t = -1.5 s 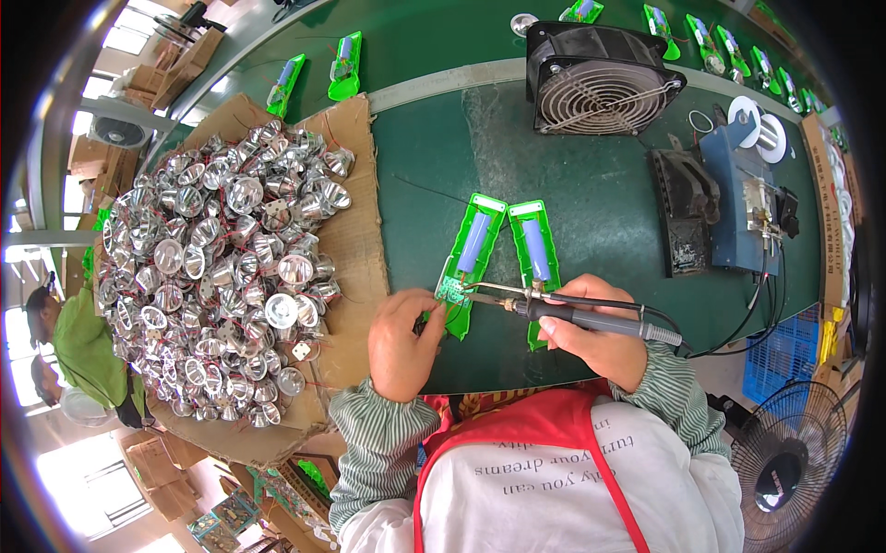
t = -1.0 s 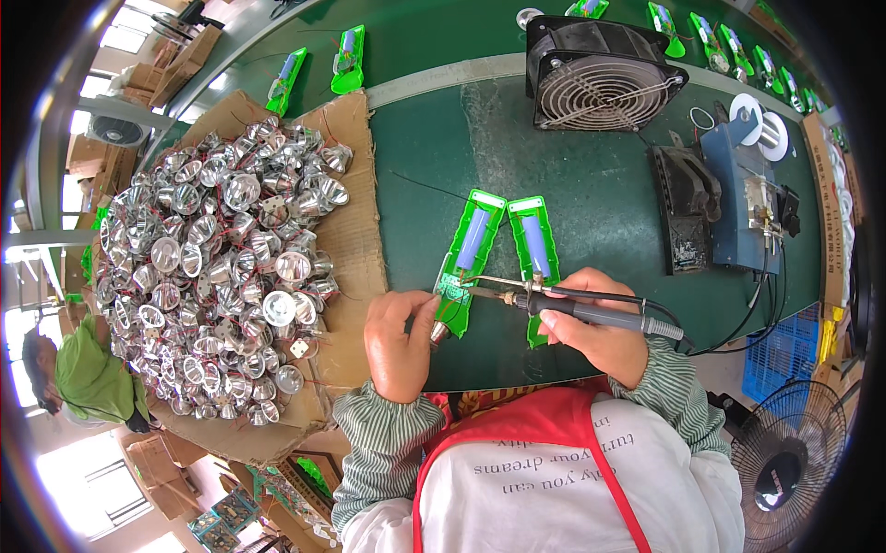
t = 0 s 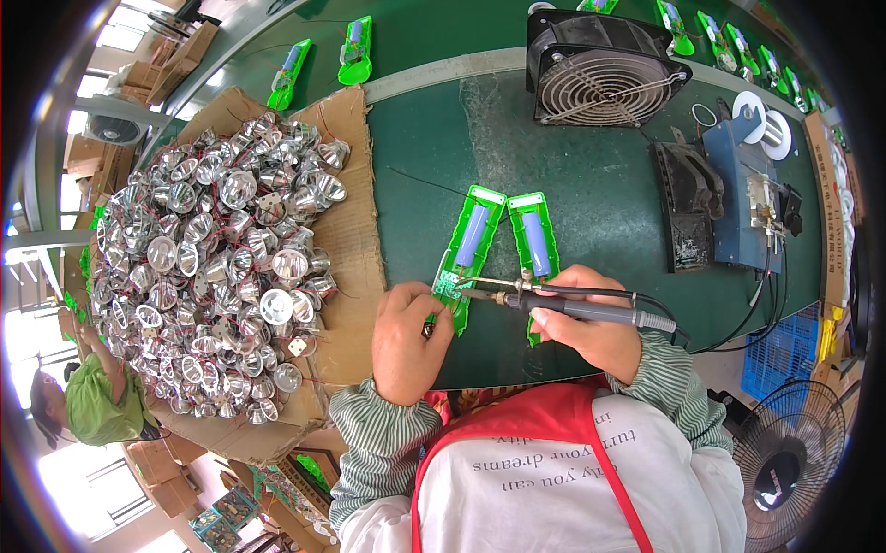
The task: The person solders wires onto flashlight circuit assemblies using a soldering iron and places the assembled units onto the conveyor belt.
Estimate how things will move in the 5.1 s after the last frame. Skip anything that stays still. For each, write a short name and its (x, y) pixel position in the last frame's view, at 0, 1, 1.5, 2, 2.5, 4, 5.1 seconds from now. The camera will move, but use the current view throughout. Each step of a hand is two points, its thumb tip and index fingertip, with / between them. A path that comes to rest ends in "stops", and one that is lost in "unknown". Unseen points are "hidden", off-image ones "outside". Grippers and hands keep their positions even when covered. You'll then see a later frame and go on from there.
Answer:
soldering iron: (577, 308) (644, 281) (661, 256) (658, 266) (641, 298) (554, 300) (581, 306)
green flashlight housing: (467, 257) (502, 72) outside stops
green flashlight housing: (356, 50) (356, 50) (377, 28) (426, 104) (443, 258) hidden (444, 263)
silver reflector with wires: (428, 329) (564, 91) (602, 24) stops
left hand: (445, 315)/(437, 311) (477, 144)/(462, 118) (407, 48)/(384, 14) (434, 158)/(419, 91) (372, 329)/(351, 306) unknown
right hand: (540, 318)/(541, 300) (622, 282)/(626, 269) (638, 256)/(640, 244) (637, 267)/(641, 251) (618, 300)/(625, 284) (516, 311)/(517, 295) (547, 314)/(547, 297)

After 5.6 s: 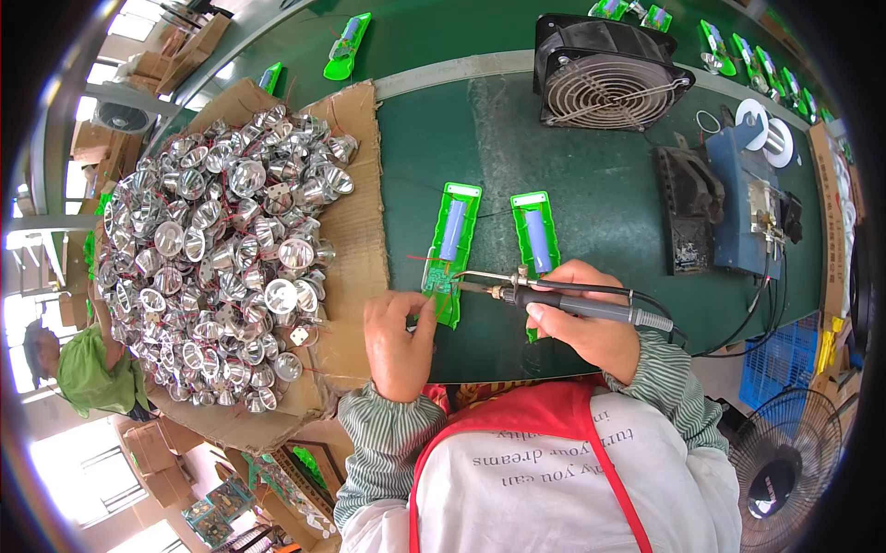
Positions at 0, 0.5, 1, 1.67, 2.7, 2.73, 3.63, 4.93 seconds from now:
soldering iron: (573, 304) (560, 302) (578, 301) (633, 275) (653, 257) (654, 260) (633, 304) (552, 297)
green flashlight housing: (451, 254) (448, 252) (447, 253) (477, 125) outside stops
green flashlight housing: (347, 46) (347, 46) (347, 46) (347, 46) (388, 40) (394, 42) (443, 261) (449, 254)
silver reflector with wires: (413, 324) (415, 326) (415, 326) (444, 234) (539, 50) (539, 50) hidden hidden
left hand: (427, 309)/(422, 305) (431, 312)/(423, 308) (431, 311)/(424, 309) (450, 203)/(436, 175) (391, 78)/(356, 32) (396, 82)/(362, 35) (296, 174)/(268, 153) (422, 296)/(415, 292)
right hand: (537, 313)/(536, 295) (524, 313)/(524, 296) (541, 307)/(544, 290) (605, 278)/(607, 260) (628, 255)/(633, 243) (629, 256)/(635, 244) (605, 306)/(612, 289) (517, 308)/(518, 293)

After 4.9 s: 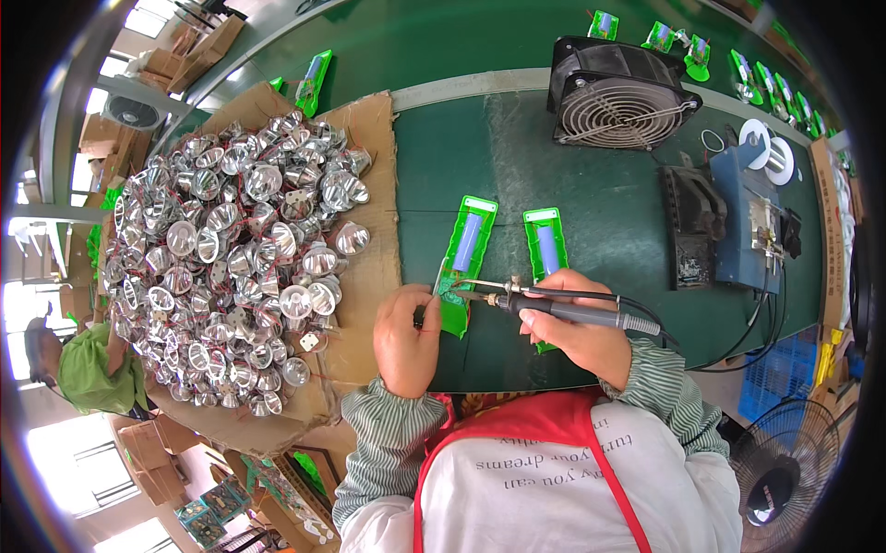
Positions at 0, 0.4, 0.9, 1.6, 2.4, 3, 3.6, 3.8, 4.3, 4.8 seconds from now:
soldering iron: (562, 310) (559, 306) (564, 305) (588, 308) (568, 310) (574, 310) (608, 302) (630, 289) (666, 276) (659, 266)
green flashlight housing: (464, 265) (463, 264) (463, 263) (462, 264) (462, 264) (465, 262) (467, 261) (477, 212) (605, 17) (605, 17)
green flashlight housing: (313, 82) (313, 82) (313, 82) (313, 82) (313, 82) (313, 82) (313, 82) (313, 82) (313, 82) (355, 55)
silver reflector with wires: (419, 318) (425, 318) (425, 318) (425, 339) (422, 335) (426, 319) (429, 303) (431, 297) hidden hidden
left hand: (434, 306)/(427, 302) (438, 306)/(430, 303) (438, 305)/(430, 304) (427, 343)/(423, 331) (437, 321)/(433, 321) unknown
right hand: (529, 319)/(529, 305) (523, 315)/(524, 300) (528, 312)/(530, 299) (553, 312)/(552, 300) (531, 319)/(532, 305) (537, 317)/(537, 302) (573, 306)/(575, 292) (601, 291)/(602, 276) (643, 271)/(650, 260) (637, 262)/(644, 252)

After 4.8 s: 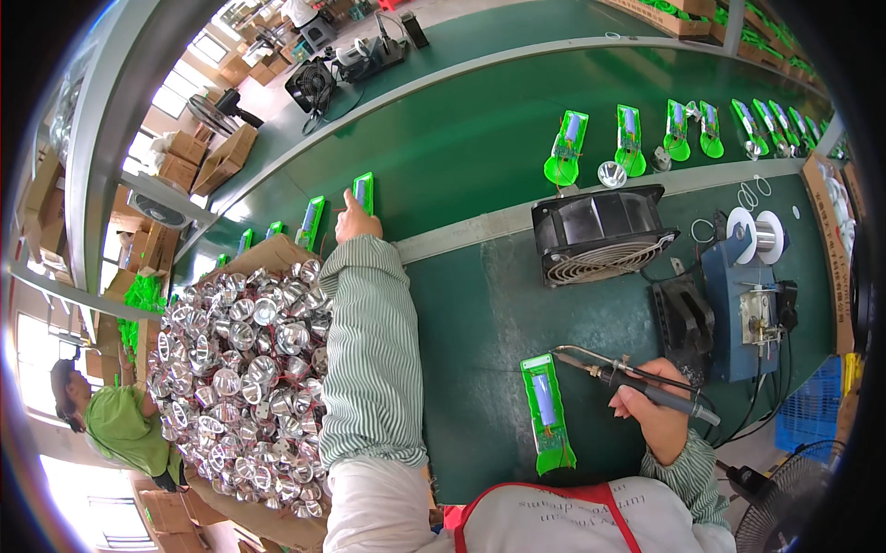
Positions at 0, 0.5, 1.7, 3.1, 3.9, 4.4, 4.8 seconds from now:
soldering iron: (647, 390) (637, 412) (586, 447) (558, 446) stops
green flashlight housing: (363, 202) (452, 361) (468, 411) (470, 413) stops
left hand: (375, 219)/(347, 192) (455, 401)/(436, 355) (427, 437)/(426, 435) (451, 448)/(445, 449) (452, 448)/(444, 448) (454, 452)/(450, 452) (455, 452)/(451, 453)
right hand: (624, 391)/(632, 379) (618, 415)/(622, 403) (556, 454)/(560, 439) (528, 455)/(531, 440) (524, 458)/(527, 443) stops

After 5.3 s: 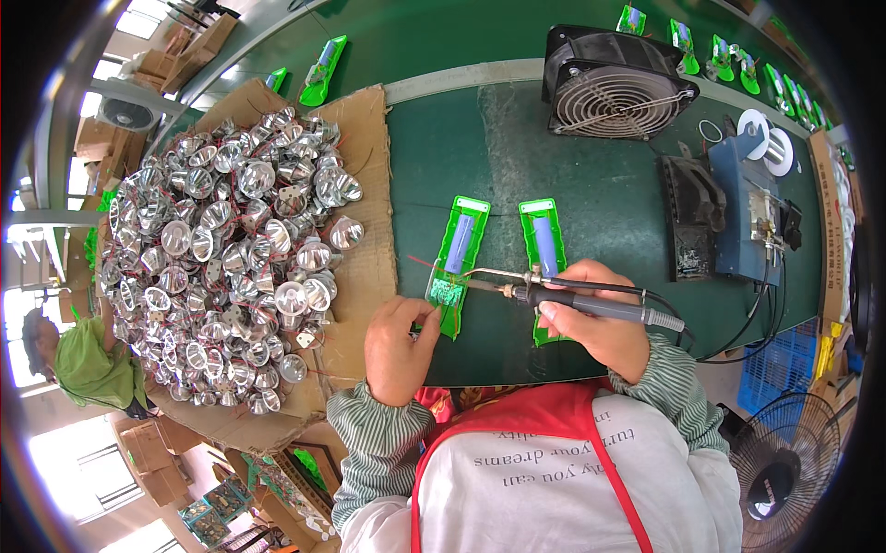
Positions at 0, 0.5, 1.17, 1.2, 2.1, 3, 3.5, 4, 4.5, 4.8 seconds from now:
soldering iron: (584, 303) (629, 279) (659, 264) (660, 259) (656, 282) (633, 311) (575, 304) (561, 297) (569, 297) (583, 305)
green flashlight housing: (455, 265) (456, 205) (615, 16) stops
green flashlight housing: (323, 71) (323, 71) (323, 71) (323, 71) (477, 181) (471, 254) (466, 254) stops
silver reflector with wires: (414, 329) (415, 284) (559, 35) stops
silver reflector with wires: hidden hidden hidden hidden hidden (368, 274) (419, 304) (421, 306) stops
left hand: (435, 316)/(430, 318) (431, 276)/(416, 249) (462, 46)/(452, 21) (422, 47)/(410, 23) (442, 238)/(415, 171) (344, 245)/(343, 244) (435, 294)/(430, 291) (437, 292)/(431, 293) (437, 294)/(431, 292) (430, 292)/(422, 291)
right hand: (548, 310)/(549, 293) (598, 281)/(600, 263) (636, 257)/(639, 244) (633, 255)/(636, 242) (629, 283)/(633, 267) (600, 311)/(601, 295) (538, 309)/(538, 294) (524, 304)/(525, 290) (533, 304)/(532, 286) (547, 311)/(547, 293)

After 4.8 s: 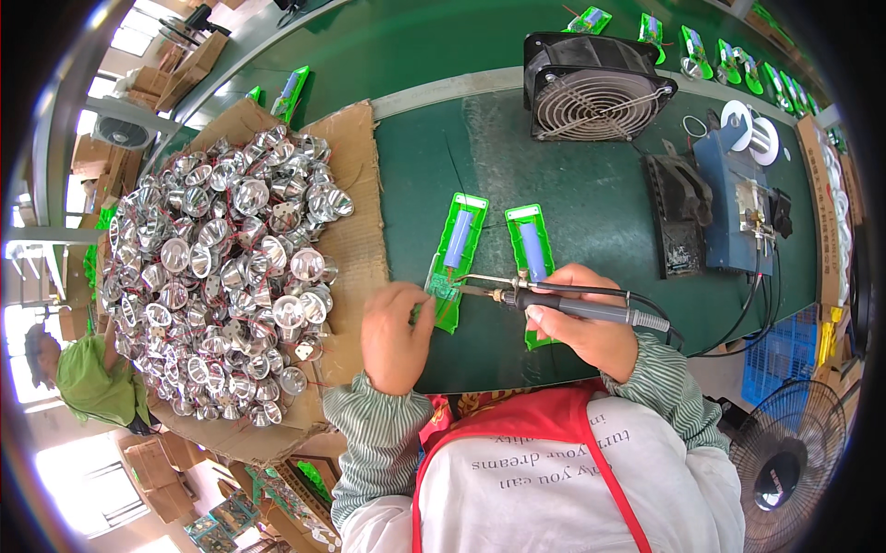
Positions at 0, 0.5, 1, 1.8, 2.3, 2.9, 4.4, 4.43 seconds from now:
soldering iron: (572, 307) (578, 310) (562, 305) (553, 301) (583, 305) (616, 284) (643, 295) (641, 294)
green flashlight housing: (454, 261) (450, 261) (453, 260) (454, 260) (454, 261) (456, 170) (580, 18) (580, 18)
green flashlight housing: (532, 274) (532, 274) (532, 274) (532, 274) (532, 274) (532, 274) (475, 284) (473, 284)
silver reflector with wires: (413, 322) (409, 330) (420, 330) (422, 329) (423, 329) (407, 242) hidden hidden
left hand: (423, 301)/(416, 301) (403, 294)/(399, 293) (432, 317)/(428, 312) (435, 318)/(431, 314) (435, 319)/(432, 316) (430, 247)/(417, 208) (484, 358)/(498, 323) (479, 360)/(493, 324)
right hand: (536, 315)/(536, 297) (542, 314)/(544, 299) (528, 313)/(527, 298) (519, 311)/(520, 297) (547, 312)/(546, 293) (583, 286)/(586, 269) (619, 291)/(624, 276) (617, 293)/(623, 277)

